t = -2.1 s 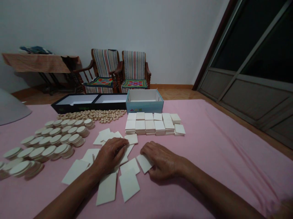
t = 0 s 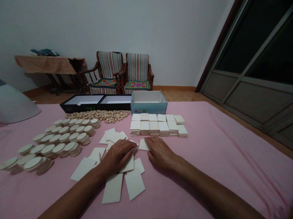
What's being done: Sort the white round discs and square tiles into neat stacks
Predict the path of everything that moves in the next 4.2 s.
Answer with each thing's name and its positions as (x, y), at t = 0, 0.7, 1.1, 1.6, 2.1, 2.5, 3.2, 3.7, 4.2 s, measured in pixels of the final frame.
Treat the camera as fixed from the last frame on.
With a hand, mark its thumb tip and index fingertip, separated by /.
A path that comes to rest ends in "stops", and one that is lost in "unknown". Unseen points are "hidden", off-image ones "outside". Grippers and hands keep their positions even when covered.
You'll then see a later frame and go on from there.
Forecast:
white square tile: (144, 145) (182, 127) (182, 127) (182, 127) hidden hidden hidden hidden hidden
white square tile: (138, 166) (138, 166) (138, 166) (140, 166) (187, 126) (185, 125) (179, 125) (181, 126) (181, 127)
left hand: (133, 150)/(137, 148) (134, 150)/(137, 149) (132, 148)/(135, 146) (130, 146)/(132, 144) (131, 146)/(133, 144) (131, 146)/(132, 144) (130, 147)/(133, 145) (130, 147)/(132, 144) (127, 144)/(131, 140)
right hand: (151, 153)/(144, 143) (183, 128)/(185, 126) (164, 147)/(158, 141) (147, 173)/(139, 165) (188, 131)/(189, 124) (183, 127)/(188, 125) (181, 132)/(177, 123) (180, 131)/(181, 123) (187, 127)/(188, 123)

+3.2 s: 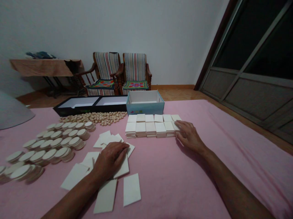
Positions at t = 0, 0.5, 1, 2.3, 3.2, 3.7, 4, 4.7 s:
white square tile: hidden hidden hidden (113, 147) (144, 151) (135, 146) (128, 146) (121, 148)
white square tile: hidden hidden hidden hidden hidden (115, 149) (113, 144) (129, 143)
left hand: (125, 151)/(128, 148) (125, 151)/(128, 148) (121, 148)/(126, 143) (103, 147)/(108, 142) (121, 156)/(124, 152) (109, 149)/(114, 144) (106, 146)/(107, 145) (109, 141)/(109, 143)
right hand: (179, 133)/(175, 123) (177, 132)/(178, 123) (185, 127)/(185, 123) (115, 157)/(118, 150) (151, 157)/(139, 148) (133, 154)/(132, 143) (134, 148)/(130, 143) (130, 152)/(129, 139)

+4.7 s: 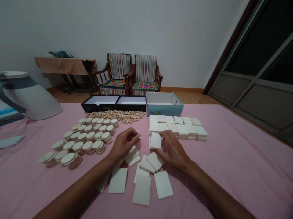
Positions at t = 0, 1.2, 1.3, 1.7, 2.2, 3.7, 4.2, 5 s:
white square tile: hidden (137, 136) (141, 136) (155, 141) stops
white square tile: (155, 161) (155, 161) (155, 161) (155, 161) (156, 162) hidden hidden (159, 151)
white square tile: (146, 165) (146, 165) (146, 165) (146, 165) (146, 165) (147, 167) (147, 165) (156, 154)
left hand: (141, 137)/(139, 138) (138, 140)/(136, 129) (142, 141)/(140, 131) (153, 147)/(155, 139) (143, 146)/(146, 143) (140, 147)/(145, 144) (141, 147)/(146, 144) (142, 148)/(146, 148)
right hand: (158, 149)/(157, 136) (165, 144)/(161, 144) (166, 143)/(162, 142) (167, 141)/(163, 141) (163, 168)/(150, 156) (156, 169)/(143, 167) (155, 170)/(140, 160) (156, 156)/(160, 142)

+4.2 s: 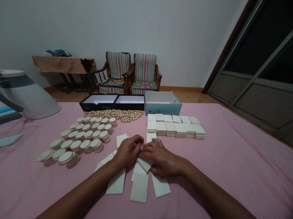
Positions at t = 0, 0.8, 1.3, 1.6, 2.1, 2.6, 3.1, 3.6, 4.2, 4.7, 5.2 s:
white square tile: hidden (157, 149) (151, 138) (152, 139) (152, 138) (152, 138) hidden hidden hidden hidden hidden
white square tile: (145, 163) (154, 152) (150, 140) (152, 143) hidden hidden hidden hidden hidden hidden hidden
white square tile: (161, 185) (161, 185) (161, 185) (161, 185) (161, 185) (158, 161) (152, 136) stops
white square tile: (139, 187) (139, 187) (139, 187) (139, 187) (139, 187) (139, 187) (139, 187) (139, 185) (124, 157) hidden hidden
white square tile: (116, 182) (116, 182) (116, 182) (116, 182) (116, 182) (116, 182) (116, 182) (116, 182) (117, 185) (129, 180) (137, 178)
white square tile: hidden hidden hidden hidden hidden hidden hidden hidden (104, 173) (121, 170) (151, 167)
left hand: (139, 145)/(144, 143) (140, 147)/(144, 146) (139, 144)/(144, 141) (141, 147)/(146, 140) (140, 145)/(145, 136) (138, 142)/(141, 135) (136, 138)/(139, 134) (133, 137)/(136, 134) (104, 197)/(111, 154) (120, 182)/(126, 157) (151, 177)/(155, 156)
right hand: (153, 168)/(138, 158) (154, 155)/(158, 140) (153, 145)/(149, 130) (162, 141)/(158, 139) (162, 155)/(159, 152) (166, 169)/(157, 158) (156, 147)/(153, 141) (149, 199)/(141, 178) (123, 185)/(122, 147) (141, 180)/(136, 171) (167, 169)/(159, 161)

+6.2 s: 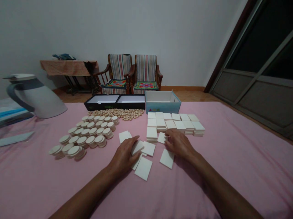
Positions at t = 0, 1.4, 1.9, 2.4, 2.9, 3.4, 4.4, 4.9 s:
white square tile: hidden (178, 148) (165, 139) (161, 136) stops
right hand: (168, 141)/(166, 138) (175, 132)/(171, 133) (166, 143)/(164, 141) (166, 137)/(162, 138) (166, 137)/(162, 136) (172, 141)/(168, 136) (170, 138)/(166, 134) (172, 167)/(168, 157)

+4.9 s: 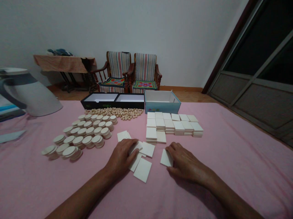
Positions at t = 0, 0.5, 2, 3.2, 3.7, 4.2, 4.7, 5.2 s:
white square tile: (137, 147) (137, 148) (132, 142) (135, 149) (163, 132) (162, 134) stops
white square tile: (167, 158) (161, 136) (163, 134) (162, 135) hidden hidden hidden hidden
white square tile: (123, 136) (123, 136) (123, 136) (123, 136) (123, 136) (124, 137) (127, 136) (135, 129)
left hand: (137, 150)/(139, 143) (137, 150)/(138, 143) (132, 144)/(134, 140) (127, 138)/(128, 137) (127, 138)/(128, 137) (124, 140)/(125, 131) (127, 142)/(127, 131) (134, 136)/(135, 123)
right hand: (171, 168)/(168, 158) (165, 140)/(161, 131) (169, 139)/(165, 131) (137, 156)/(140, 146) (169, 137)/(164, 129) (171, 140)/(165, 135) (173, 135)/(168, 135) (174, 135)/(170, 135)

